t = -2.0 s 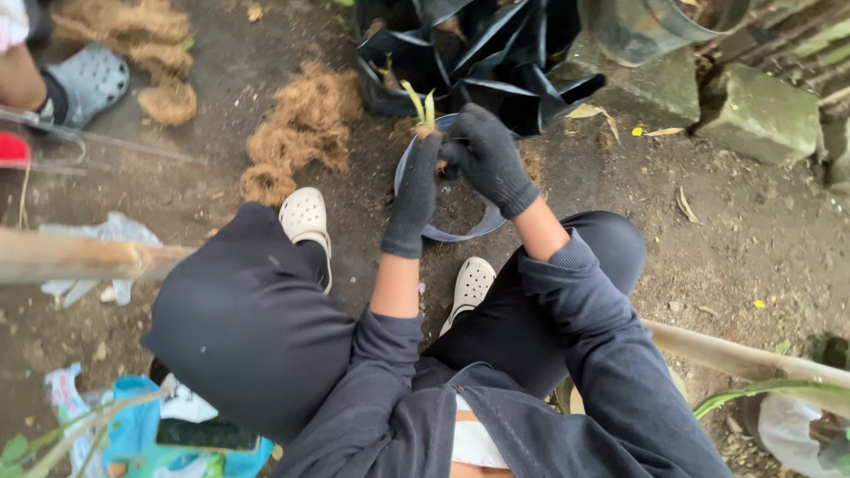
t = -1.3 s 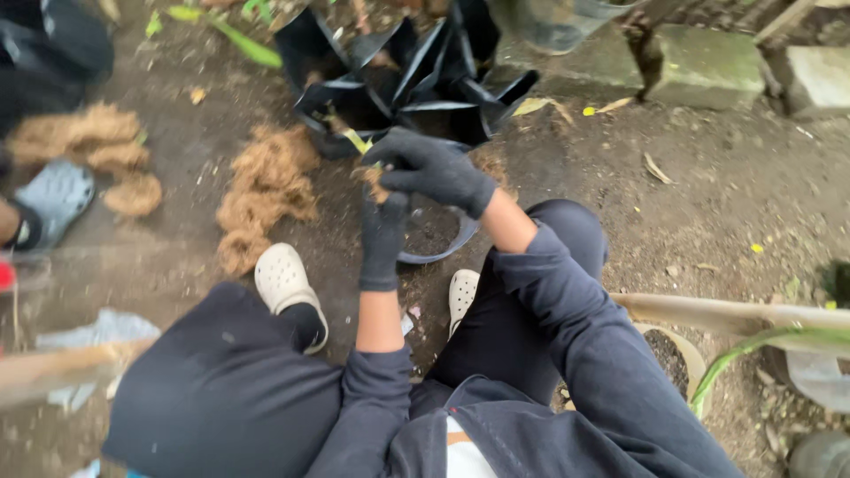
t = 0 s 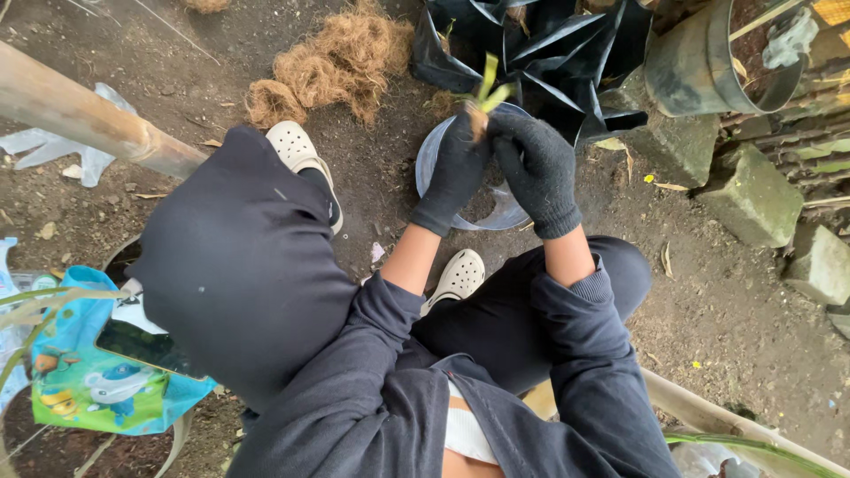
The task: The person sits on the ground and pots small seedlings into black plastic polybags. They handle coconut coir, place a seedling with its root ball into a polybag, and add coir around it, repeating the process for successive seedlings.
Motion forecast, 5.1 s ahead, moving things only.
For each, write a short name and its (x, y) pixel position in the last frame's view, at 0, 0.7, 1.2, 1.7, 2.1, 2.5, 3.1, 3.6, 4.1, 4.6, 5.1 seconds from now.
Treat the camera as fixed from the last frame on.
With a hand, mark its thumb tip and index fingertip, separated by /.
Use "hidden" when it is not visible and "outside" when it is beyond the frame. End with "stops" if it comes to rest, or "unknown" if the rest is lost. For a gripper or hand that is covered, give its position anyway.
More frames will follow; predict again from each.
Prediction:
seedling with coir-wrapped root ball: (479, 114) (464, 102) (474, 108) (448, 111) (449, 102) (455, 100) (462, 105) (465, 110) (471, 107) (476, 111) (486, 115)
left hand: (493, 127)/(495, 107) (469, 106)/(491, 89) (476, 120)/(489, 102) (444, 105)/(456, 90) (470, 114)/(466, 89) (468, 116)/(470, 98) (482, 117)/(476, 86) (477, 121)/(479, 110) (448, 108)/(472, 103) (446, 103)/(471, 102) (465, 109)/(474, 92)
right hand: (499, 139)/(497, 116) (473, 139)/(488, 110) (493, 132)/(491, 100) (452, 145)/(466, 109) (458, 142)/(477, 105) (461, 140)/(471, 116) (465, 136)/(467, 120) (480, 130)/(459, 131) (474, 141)/(477, 112) (479, 149)/(499, 112) (482, 150)/(504, 98)

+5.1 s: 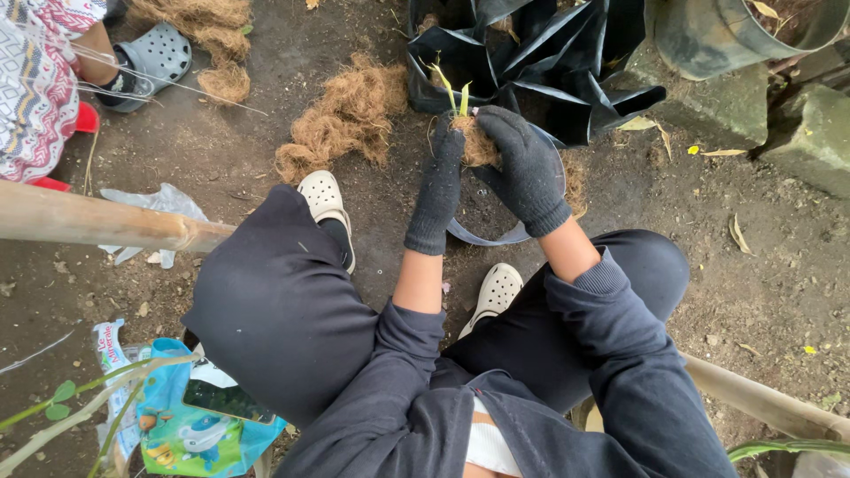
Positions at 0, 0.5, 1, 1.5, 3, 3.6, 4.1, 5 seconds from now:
seedling with coir-wrapped root ball: (471, 135) (472, 139) (474, 144) (471, 139) (491, 147) (476, 133) (431, 120) (480, 133)
left hand: (452, 134)/(461, 115) (448, 149)/(457, 129) (456, 136)/(477, 133) (475, 147)/(480, 134) (482, 151)/(488, 130) (468, 141)/(473, 123) (421, 123)/(444, 116) (499, 154)/(484, 116)
right hand: (473, 170)/(479, 118) (479, 173)/(476, 114) (472, 183)/(463, 132) (478, 173)/(483, 154) (487, 167)/(476, 138) (463, 137)/(456, 124) (444, 161)/(442, 124) (484, 140)/(480, 120)

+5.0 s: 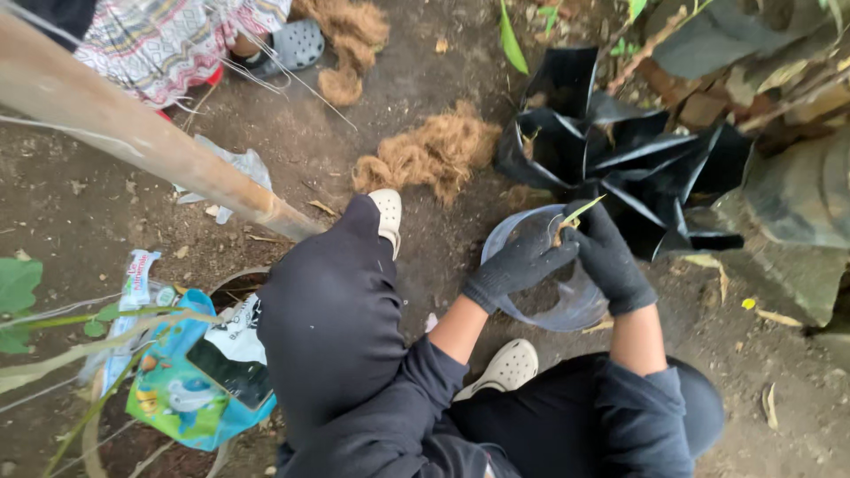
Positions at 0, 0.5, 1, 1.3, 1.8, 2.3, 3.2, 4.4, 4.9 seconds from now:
seedling with coir-wrapped root ball: (562, 226) (495, 191) (533, 196) (534, 191) (525, 197) (530, 200) (537, 204) (527, 180) (485, 187)
left hand: (574, 252)/(572, 212) (500, 188)/(512, 193) (530, 203)/(543, 192) (538, 201)/(536, 184) (538, 208)/(532, 197) (547, 218)/(525, 185) (549, 221)/(541, 197) (528, 198)/(544, 180) (496, 197)/(500, 181)
right hand: (563, 232)/(565, 213) (525, 212)/(528, 200) (532, 218)/(548, 199) (533, 210)/(550, 193) (530, 209)/(535, 188) (541, 199)/(537, 195) (534, 213)/(537, 207) (536, 215)/(543, 194) (497, 222)/(506, 202)

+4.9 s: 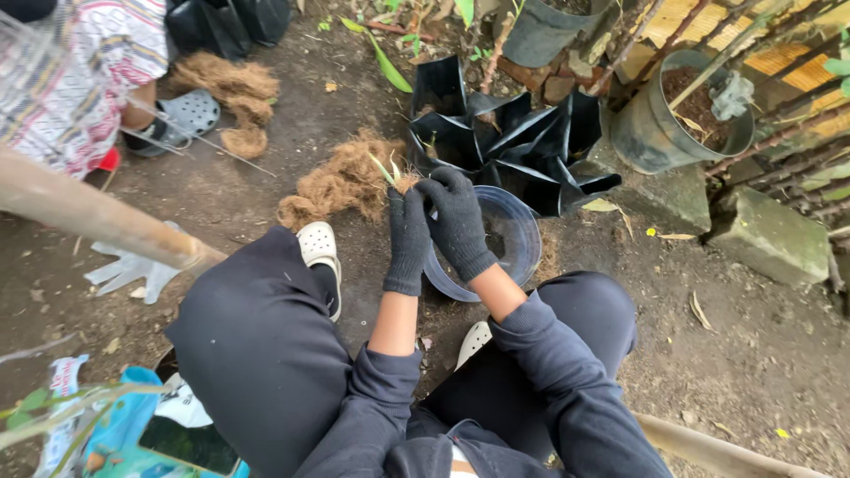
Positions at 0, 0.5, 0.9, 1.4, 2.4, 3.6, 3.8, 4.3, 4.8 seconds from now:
seedling with coir-wrapped root ball: (404, 182) (411, 185) (498, 146) (517, 126) (502, 125) (520, 129) (522, 132) (518, 125) (486, 254)
left hand: (416, 189)/(416, 177) (421, 193)/(426, 176) (495, 170)/(495, 160) (502, 127)/(520, 131) (495, 135)/(510, 133) (517, 136)/(529, 134) (519, 140)/(523, 148) (528, 124)/(532, 122) (491, 252)/(500, 263)
right hand: (422, 205)/(423, 185) (430, 223)/(432, 183) (494, 174)/(497, 140) (518, 142)/(527, 125) (508, 128)/(513, 122) (523, 119)/(515, 111) (527, 123)/(519, 118) (523, 130)/(512, 128) (494, 258)/(486, 257)

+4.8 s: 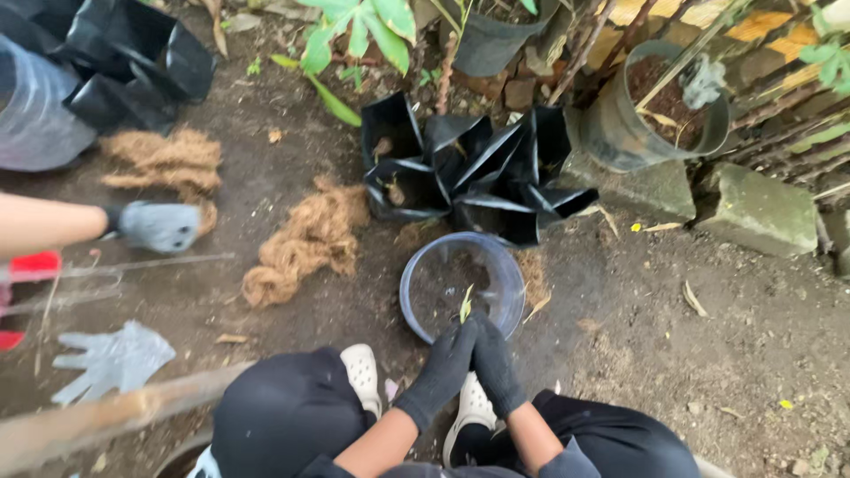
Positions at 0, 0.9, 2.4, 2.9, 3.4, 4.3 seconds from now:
seedling with coir-wrapped root ball: (466, 319) (408, 349) (414, 323) (422, 338) (407, 330) (338, 369)
left hand: (471, 324)/(482, 328) (415, 342)/(431, 317) (444, 330)/(443, 309) (448, 353)/(457, 341) (420, 326)/(429, 308) (369, 386)/(287, 358)
right hand: (476, 321)/(467, 316) (423, 400)/(422, 382) (423, 351)/(428, 330) (434, 351)/(423, 324) (433, 356)/(442, 327) (339, 374)/(335, 354)

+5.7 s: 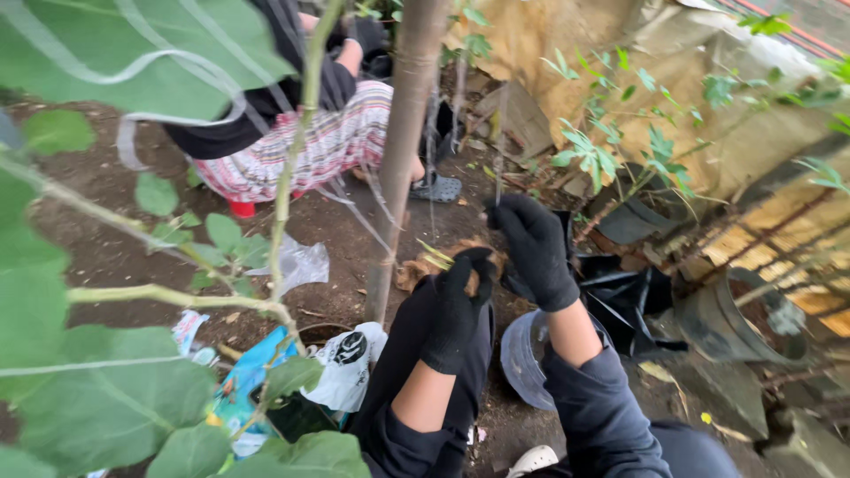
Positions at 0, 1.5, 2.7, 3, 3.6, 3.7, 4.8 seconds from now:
seedling with coir-wrapped root ball: (465, 272) (620, 269) (563, 223) (568, 226) (573, 237) (589, 252) (611, 248)
length of white string: (501, 153) (523, 213) (647, 293) (657, 310) (602, 312) (594, 304) (673, 274)
left hand: (464, 259)/(485, 253) (613, 264)/(623, 274) (565, 207)/(573, 210) (569, 211)/(577, 216) (582, 222)/(586, 227) (600, 238)/(604, 244) (622, 237)/(626, 251)
right hand: (499, 213)/(492, 207) (627, 275)/(635, 268) (808, 402)/(798, 403) (829, 430)/(821, 427) (722, 370)/(721, 360) (695, 345)/(698, 331) (689, 281)/(680, 280)

